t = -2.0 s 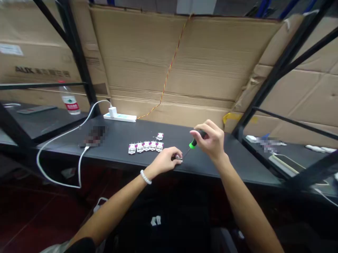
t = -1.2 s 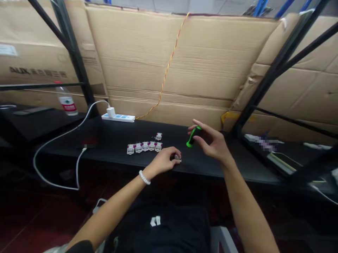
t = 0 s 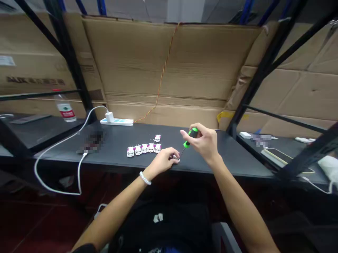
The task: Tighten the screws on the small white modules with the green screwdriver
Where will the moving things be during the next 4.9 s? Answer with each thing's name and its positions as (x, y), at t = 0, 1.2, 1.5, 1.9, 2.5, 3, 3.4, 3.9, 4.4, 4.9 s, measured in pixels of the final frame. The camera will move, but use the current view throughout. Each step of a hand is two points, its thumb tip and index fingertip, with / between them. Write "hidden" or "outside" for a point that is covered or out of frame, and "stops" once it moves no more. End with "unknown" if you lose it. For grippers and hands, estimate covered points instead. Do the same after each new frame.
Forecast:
green and black screwdriver: (187, 143) (220, 145) (223, 145) (227, 146) (228, 147) (229, 147) (229, 147) (229, 147) (231, 142) (189, 149)
small white and pink module: (176, 158) (164, 148) stops
small white and pink module: (157, 138) (160, 137) (179, 145) (175, 158) stops
tiny metal screw: hidden hidden hidden hidden hidden hidden hidden hidden (160, 138) (176, 144)
left hand: (177, 162)/(179, 160) (160, 139)/(162, 137) (179, 147)/(180, 144) (174, 154)/(177, 149) (153, 140)/(156, 142) (154, 137)/(157, 139) (150, 141)/(153, 141) (152, 140)/(154, 142) (157, 139)/(157, 140) (175, 146)/(172, 147)
right hand: (181, 131)/(189, 134) (231, 129)/(230, 133) (234, 130)/(235, 133) (240, 131)/(239, 133) (242, 131)/(241, 133) (242, 131)/(241, 133) (241, 131)/(240, 133) (241, 131)/(239, 133) (243, 132)/(240, 132) (178, 151)/(179, 146)

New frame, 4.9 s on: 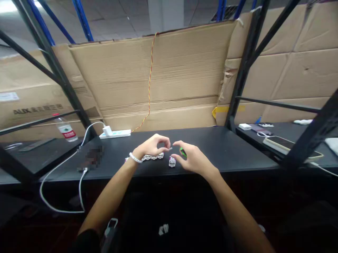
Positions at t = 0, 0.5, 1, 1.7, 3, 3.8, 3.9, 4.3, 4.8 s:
green and black screwdriver: (183, 151) (183, 154) (182, 157) (182, 157) (180, 163) (190, 159) (200, 160) (201, 143) (189, 147)
small white and pink module: (172, 162) (172, 162) (172, 162) (172, 162) (172, 163) (176, 163) (178, 164) (181, 165) (181, 165)
tiny metal screw: (171, 148) (171, 149) (170, 151) (172, 156) hidden hidden hidden hidden hidden
left hand: (169, 151)/(168, 151) (170, 149)/(171, 150) (168, 151)/(170, 152) (170, 155)/(171, 157) (170, 162)/(173, 165) (175, 165)/(175, 168) (178, 166)/(178, 169) (181, 168)/(181, 170) (180, 168)/(180, 169)
right hand: (173, 156)/(173, 150) (173, 151)/(172, 153) (172, 153)/(170, 155) (173, 156)/(174, 159) (174, 165)/(172, 167) (186, 161)/(182, 157) (196, 156)/(191, 147) (204, 135)/(206, 126) (189, 140)/(192, 131)

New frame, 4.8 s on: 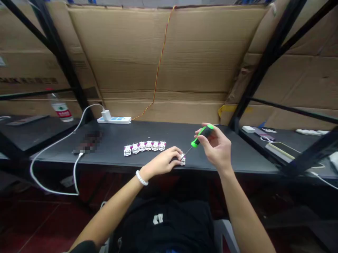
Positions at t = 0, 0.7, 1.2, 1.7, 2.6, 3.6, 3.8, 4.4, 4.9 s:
green and black screwdriver: (196, 142) (188, 144) (187, 141) (185, 141) (186, 140) (186, 143) stops
right hand: (198, 135)/(201, 126) (182, 137)/(189, 120) (185, 128)/(187, 120) (190, 131)/(184, 122) (189, 130)/(184, 116) (181, 138)/(181, 127) (188, 137)/(184, 117) (182, 139)/(181, 125) (185, 138)/(183, 125)

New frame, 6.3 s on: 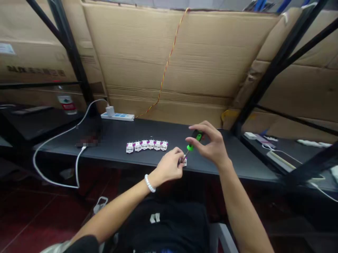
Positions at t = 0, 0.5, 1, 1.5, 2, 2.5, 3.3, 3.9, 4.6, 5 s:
green and black screwdriver: (191, 146) (190, 146) (189, 146) (190, 145) (187, 145) (187, 146) (235, 141) (233, 141) (237, 142) (240, 144)
small white and pink module: (184, 161) (184, 161) (185, 161) (185, 160) (184, 160) (185, 161) (178, 157) stops
left hand: (181, 164)/(183, 165) (180, 165)/(183, 165) (181, 164)/(183, 165) (181, 165)/(183, 165) (181, 164)/(183, 165) (181, 165)/(183, 165) (166, 145)/(170, 146) (151, 138)/(151, 137) (148, 133)/(150, 135) (149, 137)/(151, 138)
right hand: (186, 139)/(187, 131) (185, 139)/(183, 127) (187, 140)/(187, 129) (189, 135)/(187, 130) (187, 138)/(184, 130) (181, 139)/(182, 130) (251, 132)/(261, 123) (245, 133)/(255, 123) (250, 134)/(260, 124) (253, 135)/(264, 124)

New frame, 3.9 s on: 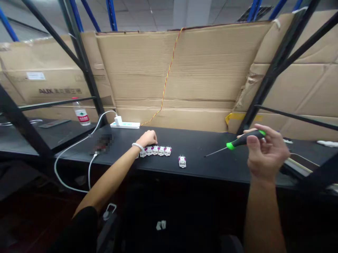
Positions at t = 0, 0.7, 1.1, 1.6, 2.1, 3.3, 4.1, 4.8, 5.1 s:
green and black screwdriver: (233, 144) (237, 145) (240, 147) (243, 148) (243, 147) (240, 147) (204, 148) (200, 149) (199, 148)
left hand: (155, 144)/(156, 143) (153, 139)/(155, 141) (154, 143)/(155, 144) (155, 136)/(157, 137) (177, 157)/(180, 158) (183, 163)/(185, 167) (185, 166)/(186, 168) stops
right hand: (244, 135)/(254, 125) (249, 137)/(259, 126) (252, 137)/(263, 126) (256, 138)/(267, 127) (254, 139)/(266, 126) (247, 140)/(259, 127) (211, 140)/(212, 126) (207, 142)/(207, 128) (205, 142)/(209, 124)

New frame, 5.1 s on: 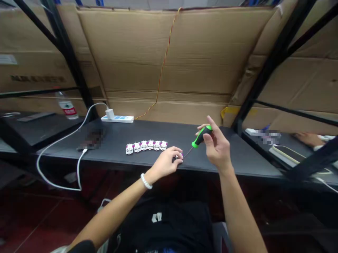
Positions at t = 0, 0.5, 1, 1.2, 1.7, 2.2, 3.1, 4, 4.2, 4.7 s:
right hand: (203, 136)/(207, 117) (199, 135)/(199, 119) (198, 134)/(197, 119) (193, 138)/(196, 126) (196, 137)/(196, 122) (200, 137)/(198, 123) (195, 138)/(194, 122) (189, 138)/(195, 126) (201, 134)/(195, 123) (205, 135)/(199, 119)

